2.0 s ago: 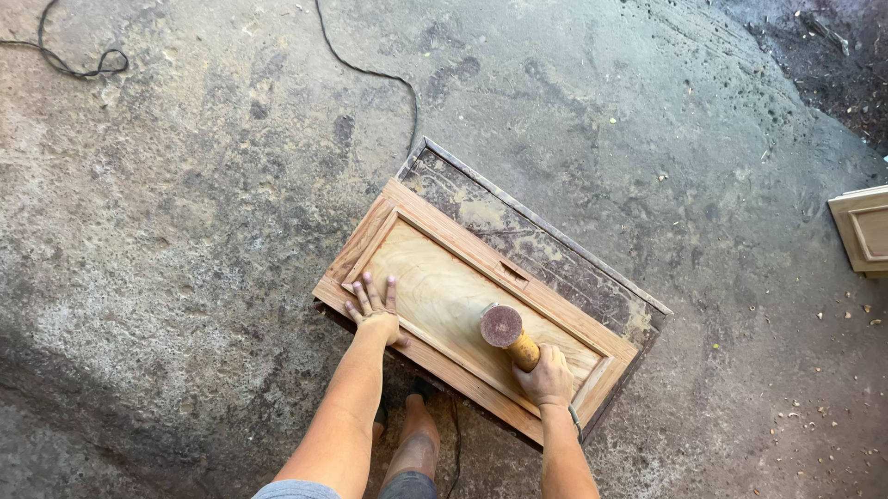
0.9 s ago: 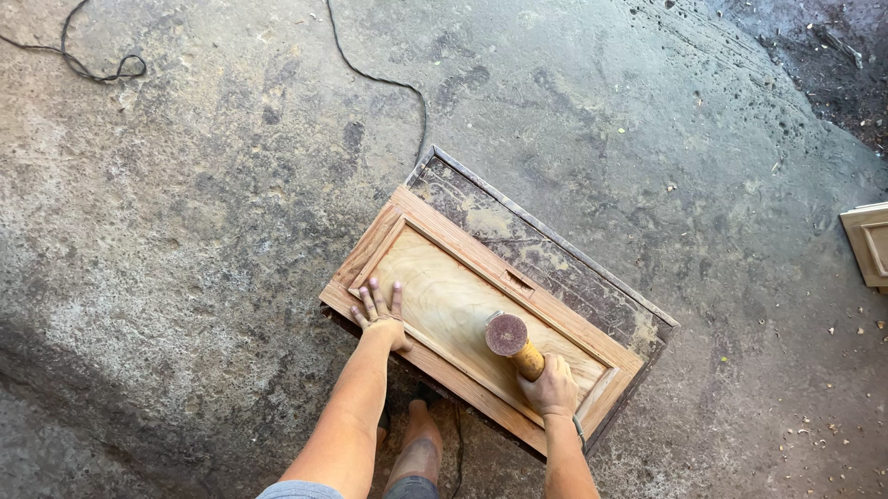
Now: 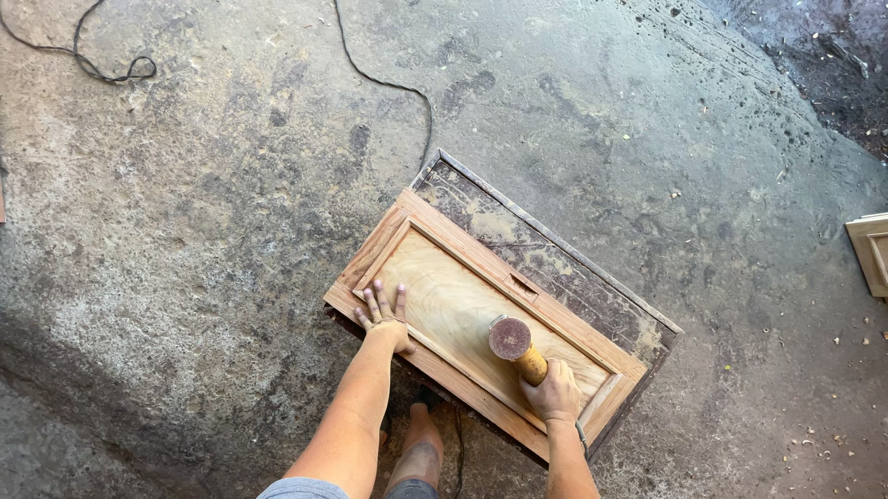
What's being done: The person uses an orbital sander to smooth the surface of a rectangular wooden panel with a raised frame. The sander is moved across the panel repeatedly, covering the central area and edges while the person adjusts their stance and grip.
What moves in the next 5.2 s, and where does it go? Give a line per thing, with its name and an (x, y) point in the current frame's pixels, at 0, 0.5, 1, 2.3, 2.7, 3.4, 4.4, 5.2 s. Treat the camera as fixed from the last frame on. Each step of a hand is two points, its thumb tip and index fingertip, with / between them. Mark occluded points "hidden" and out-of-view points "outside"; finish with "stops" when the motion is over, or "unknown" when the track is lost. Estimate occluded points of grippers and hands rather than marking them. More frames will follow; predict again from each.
yellow corded disc sander: (529, 362) (533, 358) (540, 371) (527, 378) (523, 373) (520, 373) stops
left hand: (414, 352)/(399, 284) (413, 365)/(397, 298) (410, 372)/(396, 317) (350, 318)/(342, 310) (349, 316)/(338, 306) (342, 317)/(339, 309) (348, 312)/(345, 305) (356, 325)/(359, 331)
right hand: (522, 375)/(544, 366) (525, 374)/(548, 367) (528, 392)/(556, 379) (511, 394)/(537, 380) (507, 388)/(529, 371) (504, 386)/(523, 364) (503, 388)/(521, 366) (501, 389)/(520, 372)

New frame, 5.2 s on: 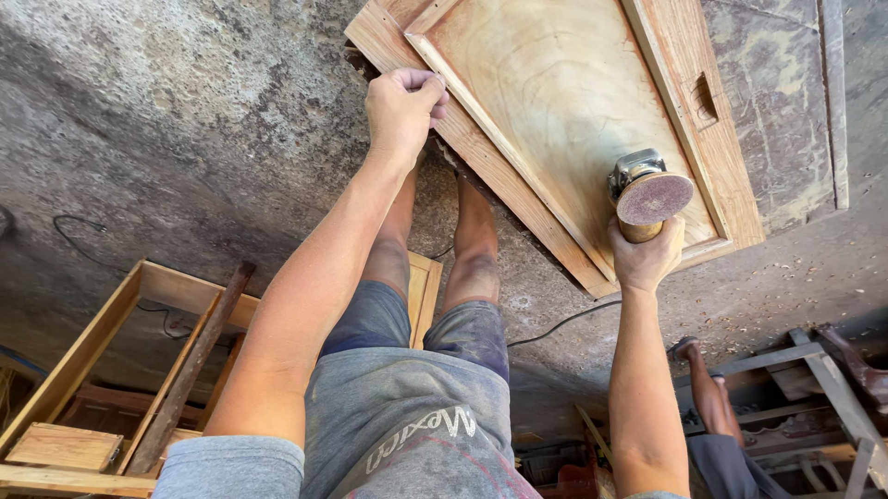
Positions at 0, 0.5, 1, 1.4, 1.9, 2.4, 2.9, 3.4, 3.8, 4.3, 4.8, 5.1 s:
yellow corded disc sander: (642, 212) (640, 212) (642, 212) (641, 211) (642, 210) (643, 213) (625, 207) (635, 213) (642, 217) (647, 238) (651, 236) (638, 254)
left hand: (440, 77)/(442, 84) (446, 85)/(447, 89) (451, 85)/(451, 86) (440, 75)/(442, 73) (446, 79)/(446, 82) (455, 82)/(456, 83) (438, 85)/(433, 89) (470, 105)/(459, 108) (484, 122)/(472, 130) (481, 147)/(467, 151) (492, 151)/(469, 161) (602, 278)/(593, 234)
right hand: (613, 217)/(654, 212) (613, 218)/(652, 215) (614, 218)/(653, 214) (614, 218)/(655, 212) (614, 217)/(653, 213) (619, 216)/(659, 211) (607, 223)/(650, 211) (622, 235)/(661, 228) (620, 243)/(662, 234) (627, 260)/(665, 251) (632, 260)/(670, 249) (623, 314)/(625, 287)

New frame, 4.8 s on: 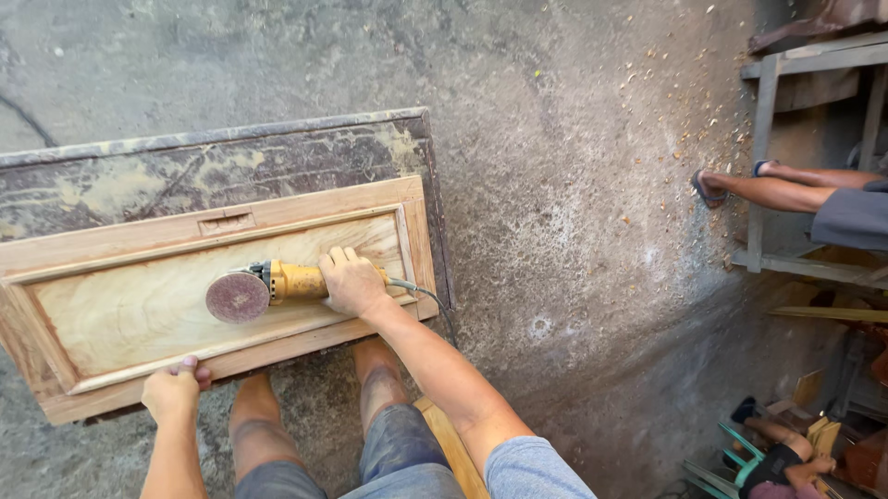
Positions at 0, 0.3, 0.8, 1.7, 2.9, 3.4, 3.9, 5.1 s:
yellow corded disc sander: (291, 281) (299, 298) (204, 336) (208, 261) (87, 289) (88, 286) (101, 283) (207, 265)
left hand: (192, 355)/(198, 372) (286, 343)/(292, 315) (237, 340)/(232, 314) (251, 368)/(258, 341) (76, 309)/(83, 289) (79, 306)/(84, 287) (92, 302)/(101, 283) (202, 280)/(202, 262)
right hand: (327, 296)/(326, 265) (321, 344)/(331, 318) (217, 382)/(237, 333) (157, 318)/(172, 301) (73, 336)/(101, 301) (68, 333)/(98, 301) (84, 327)/(114, 300) (198, 307)/(216, 279)

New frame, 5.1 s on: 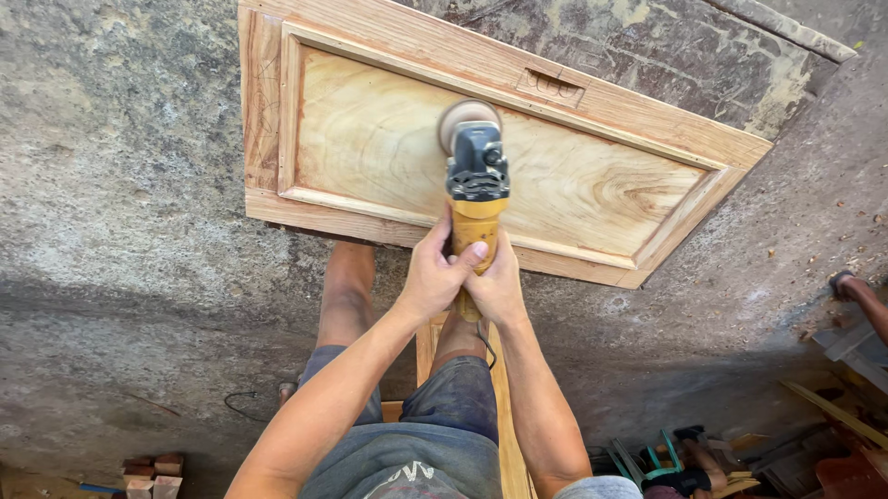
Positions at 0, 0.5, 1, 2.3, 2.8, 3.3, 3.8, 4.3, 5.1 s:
yellow corded disc sander: (476, 211) (443, 211) (521, 224) (600, 240) (609, 240) (637, 249) (628, 268) (624, 254) (623, 268)
left hand: (485, 245)/(467, 201) (458, 243)/(444, 207) (531, 259)/(510, 214) (612, 273)/(590, 229) (628, 273)/(603, 232) (653, 283)/(630, 236) (645, 306)/(626, 242) (632, 292)/(622, 232) (625, 300)/(616, 244)
right hand: (452, 258)/(471, 224) (433, 258)/(452, 217) (494, 265)/(512, 238) (572, 277)/(589, 247) (585, 279)/(601, 251) (605, 282)/(617, 257) (596, 289)/(603, 268) (597, 275)/(600, 258) (608, 286)/(604, 268)

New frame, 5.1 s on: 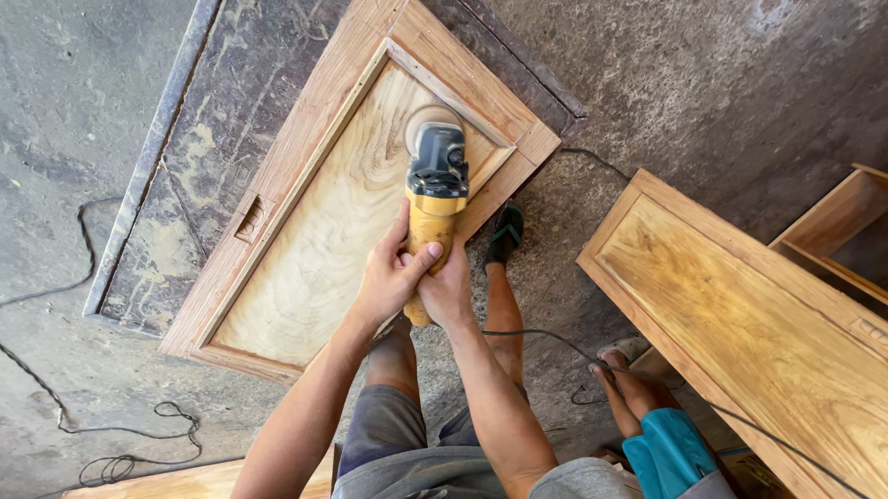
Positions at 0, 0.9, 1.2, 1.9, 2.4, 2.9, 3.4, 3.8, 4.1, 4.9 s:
yellow corded disc sander: (434, 209) (461, 218) (428, 204) (440, 218) (396, 190) (428, 257) (425, 254) (367, 299) (327, 324) (293, 309)
left hand: (439, 247)/(409, 197) (464, 255)/(436, 201) (436, 244)/(408, 193) (441, 254)/(414, 201) (403, 234)/(373, 179) (430, 299)/(406, 243) (432, 299)/(404, 246) (379, 341)/(361, 289) (331, 358)/(322, 318) (287, 337)/(303, 305)
right hand: (400, 257)/(425, 224) (421, 260)/(448, 233) (397, 254)/(425, 228) (401, 258)/(427, 227) (368, 244)/(395, 211) (403, 306)/(425, 263) (427, 300)/(429, 258) (392, 334)/(385, 297) (360, 346)/(345, 316) (324, 325)/(309, 302)

